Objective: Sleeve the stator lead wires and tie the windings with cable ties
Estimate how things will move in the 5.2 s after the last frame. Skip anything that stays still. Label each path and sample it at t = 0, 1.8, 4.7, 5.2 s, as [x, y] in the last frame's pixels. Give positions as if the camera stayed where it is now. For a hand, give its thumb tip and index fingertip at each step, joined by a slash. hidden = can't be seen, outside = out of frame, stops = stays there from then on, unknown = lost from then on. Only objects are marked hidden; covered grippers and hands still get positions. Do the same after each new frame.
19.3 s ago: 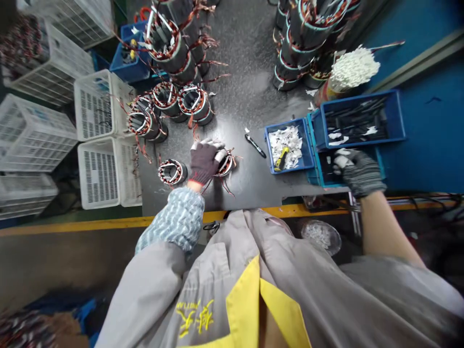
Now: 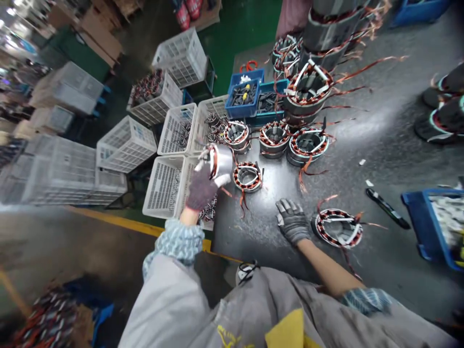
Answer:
copper-wound stator with lead wires: [339, 228] [332, 221] [307, 218] [313, 223]
copper-wound stator with lead wires: [220, 161] [245, 122] stops
left hand: [229, 174]/[221, 168] [319, 224]/[322, 216] [360, 234]/[360, 230] [341, 228]/[336, 217]
right hand: [279, 214]/[275, 204] [379, 244]/[366, 237] outside outside

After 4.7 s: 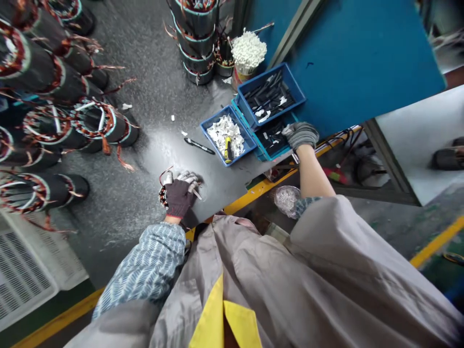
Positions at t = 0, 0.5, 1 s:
copper-wound stator with lead wires: [174, 193] [180, 193] [185, 194]
left hand: [194, 184]/[199, 180] [181, 189]/[180, 182] [182, 191]/[183, 185]
right hand: [288, 129]/[289, 132] [273, 134]/[275, 134] [227, 176]/[229, 175]

